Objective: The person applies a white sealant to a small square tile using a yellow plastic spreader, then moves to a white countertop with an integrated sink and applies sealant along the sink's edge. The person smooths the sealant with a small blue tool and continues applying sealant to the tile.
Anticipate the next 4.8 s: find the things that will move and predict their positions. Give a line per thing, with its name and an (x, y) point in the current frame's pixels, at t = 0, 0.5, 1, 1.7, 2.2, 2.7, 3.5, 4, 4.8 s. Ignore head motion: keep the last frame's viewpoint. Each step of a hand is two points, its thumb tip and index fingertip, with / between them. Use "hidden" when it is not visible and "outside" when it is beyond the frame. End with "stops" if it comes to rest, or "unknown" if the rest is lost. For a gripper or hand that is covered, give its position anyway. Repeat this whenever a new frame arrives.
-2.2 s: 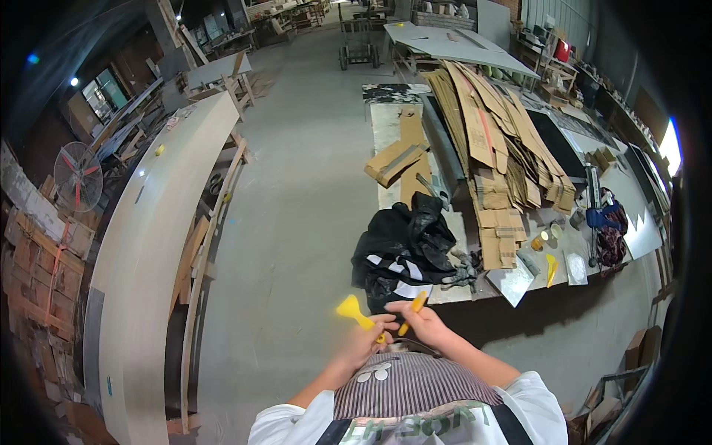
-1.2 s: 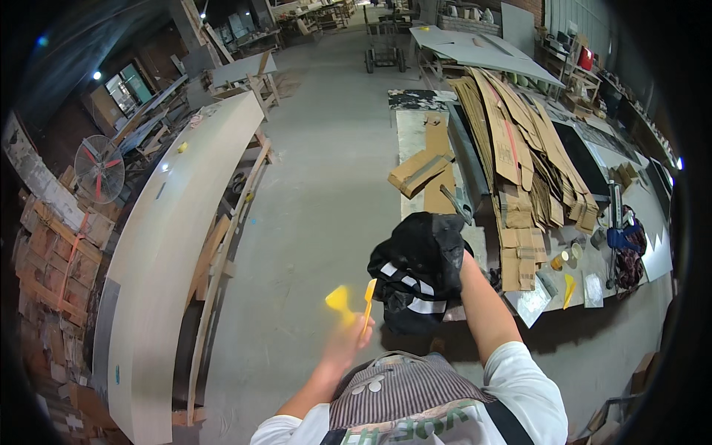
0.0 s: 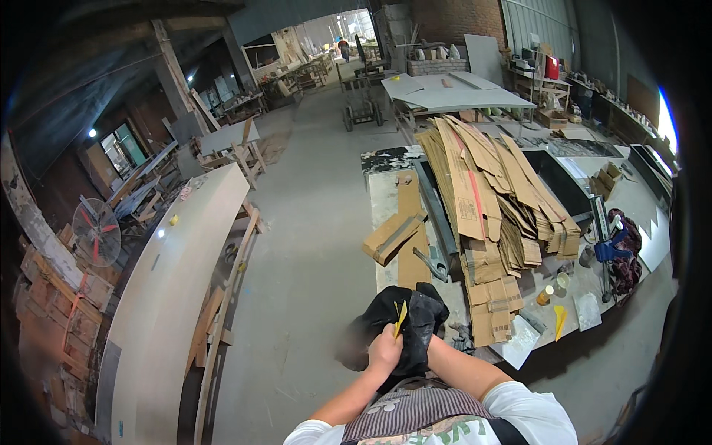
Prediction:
yellow plastic spreader: (400, 318) (390, 315) (386, 310) (399, 325) (348, 314) (371, 317) (385, 335) (365, 360) (368, 355)
second yellow plastic spreader: hidden hidden hidden hidden (367, 315) (383, 319) (397, 347) (400, 355) hidden
left hand: (399, 333)/(394, 331) (393, 329)/(389, 331) (389, 323)/(385, 327) (397, 337)/(395, 336) (363, 326)/(371, 328) (380, 331)/(386, 334) (390, 356)/(390, 364) (369, 374)/(371, 374) (378, 368)/(372, 376)
right hand: (410, 299)/(400, 302) (398, 303)/(387, 307) (397, 304)/(385, 310) (403, 297)/(392, 304) (395, 307)/(387, 311) (412, 313)/(404, 315) (414, 302)/(408, 302) (398, 316)/(395, 313) (384, 360)/(388, 361)

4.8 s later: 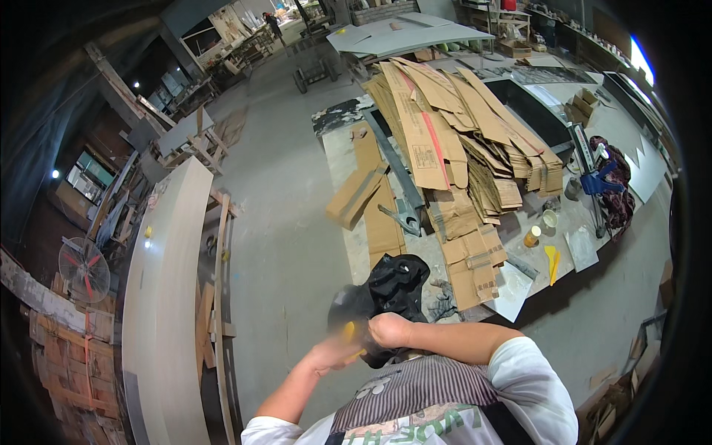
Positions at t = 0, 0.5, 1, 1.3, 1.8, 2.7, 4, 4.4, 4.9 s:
yellow plastic spreader: (348, 332) (384, 333) (381, 322) (377, 317) (355, 321) (374, 321) (379, 326) (389, 331) (375, 325)
second yellow plastic spreader: hidden hidden (373, 324) (369, 341) (369, 332) (368, 316) hidden hidden (365, 320)
left hand: (361, 343)/(357, 352) (389, 335)/(385, 332) (377, 334)/(376, 334) (361, 333)/(359, 322) (364, 333)/(364, 340) (376, 326)/(376, 335) (380, 332)/(376, 331) (390, 337)/(384, 333) (374, 331)/(373, 333)
right hand: (369, 331)/(374, 331) (374, 283)/(369, 287) (383, 283)/(374, 288) (378, 290)/(375, 279) (360, 308)/(371, 311) (377, 277)/(374, 286) (368, 287)/(374, 301) (379, 273)/(371, 294) (369, 293)/(376, 306)

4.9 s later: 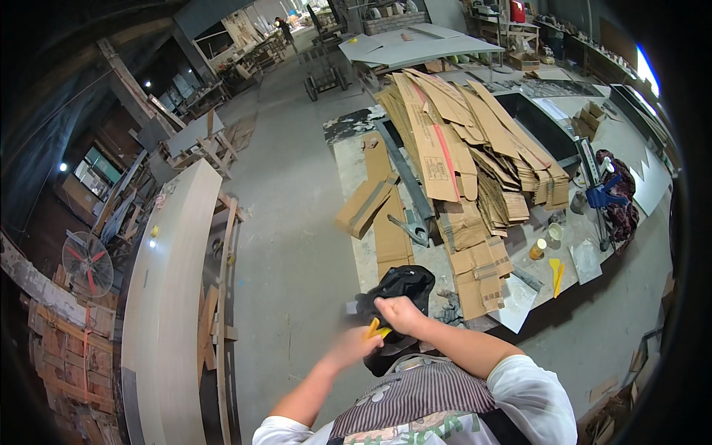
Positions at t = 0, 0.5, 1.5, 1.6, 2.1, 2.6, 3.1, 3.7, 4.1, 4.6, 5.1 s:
yellow plastic spreader: (382, 333) (389, 319) (401, 322) (397, 322) (349, 320) (350, 339) (352, 367) (394, 385) (453, 393) (493, 394) (515, 396)
second yellow plastic spreader: (372, 328) (380, 327) hidden hidden (340, 328) (340, 345) hidden hidden hidden hidden hidden
left hand: (381, 338)/(378, 341) (388, 333)/(386, 334) (396, 341)/(389, 341) (389, 341)/(383, 339) (360, 341)/(360, 338) (355, 356)/(358, 352) (363, 369)/(363, 379) (396, 397)/(401, 395) (450, 406)/(456, 405) (490, 407)/(491, 406) (512, 408)/(514, 407)
right hand: (377, 301)/(383, 315) (386, 277)/(381, 289) (392, 278)/(400, 280) (401, 280)/(409, 273) (392, 347)/(389, 343) (411, 376)/(411, 375) (400, 392)/(400, 388) (416, 402)/(417, 390) (471, 395)/(472, 390) (506, 389)/(504, 386) (522, 389)/(520, 385)

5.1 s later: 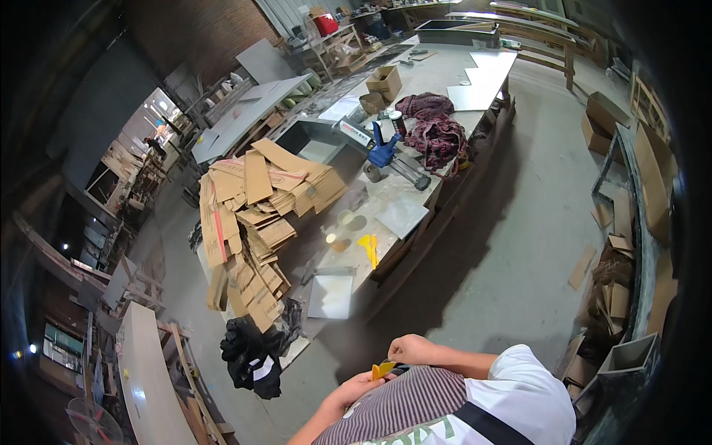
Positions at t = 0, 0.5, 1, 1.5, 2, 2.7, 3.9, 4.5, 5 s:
left hand: (384, 381)/(394, 378) (390, 384)/(395, 380) (392, 391)/(394, 388) (386, 393)/(388, 389) (386, 387)/(391, 380) (391, 387)/(399, 383) (403, 384)/(405, 383) (387, 379)/(389, 382) (399, 385)/(399, 384)
right hand: (393, 359)/(393, 357) (395, 362)/(395, 360) (390, 367)/(390, 364) (387, 369)/(387, 367) (384, 370)/(383, 368) (383, 371)/(381, 370) (382, 372)/(381, 371) (380, 369)/(380, 368) (377, 367)/(380, 367)

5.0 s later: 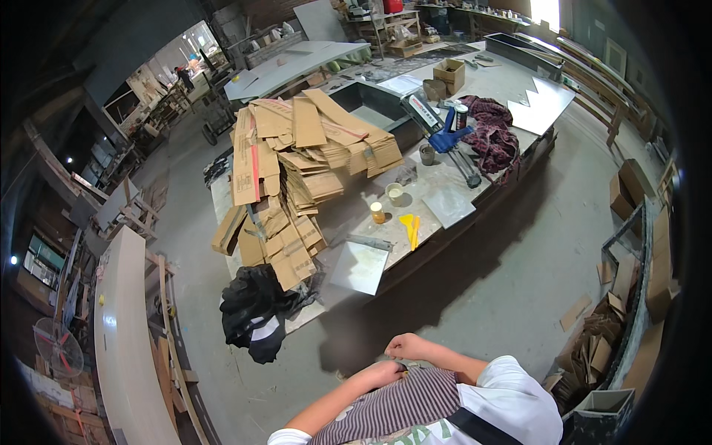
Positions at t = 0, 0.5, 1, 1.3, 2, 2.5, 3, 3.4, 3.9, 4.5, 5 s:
left hand: (407, 375)/(404, 374) (415, 366)/(406, 371) (423, 364)/(418, 366) (417, 354)/(412, 357) (420, 359)/(417, 359) (405, 358)/(399, 353) (376, 361)/(368, 347) (376, 365)/(375, 361) (393, 365)/(389, 358) (422, 298)/(422, 309) (439, 255)/(441, 256)
right hand: (387, 352)/(388, 352) (399, 346)/(400, 346) (413, 343)/(414, 343) (418, 343)/(418, 344) (413, 341)/(414, 342) (408, 348)/(407, 348) (393, 359)/(394, 356) (389, 365)/(392, 360) (411, 373)/(410, 371) (466, 331)/(461, 328) (504, 257)/(497, 258)

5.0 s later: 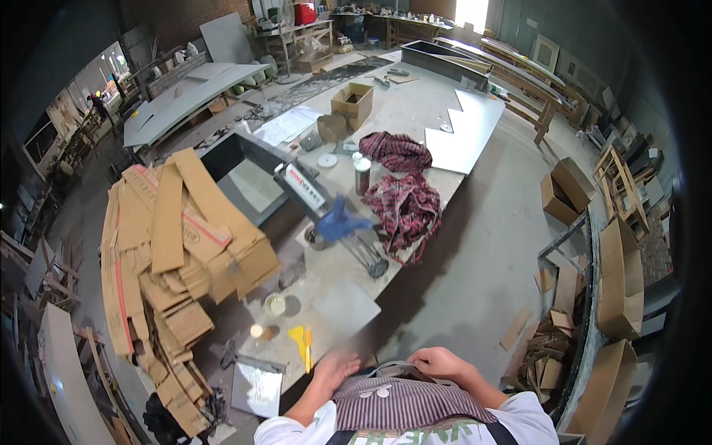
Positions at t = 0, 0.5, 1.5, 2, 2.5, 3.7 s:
gray utility knife: (258, 363) (258, 363) (252, 364) (360, 340) (410, 289) (390, 307)
red plaid cloth: (404, 209) (404, 209) (391, 182) stops
left hand: (343, 353)/(346, 350) (339, 352)/(344, 350) (270, 368)/(262, 380) (367, 354)/(363, 349) (340, 340)/(342, 338) (373, 311)/(374, 309)
right hand: (418, 362)/(411, 360) (431, 248)/(434, 222) (421, 187)/(412, 177) (398, 325)/(384, 323) (428, 294)/(415, 282) (406, 304)/(387, 300)

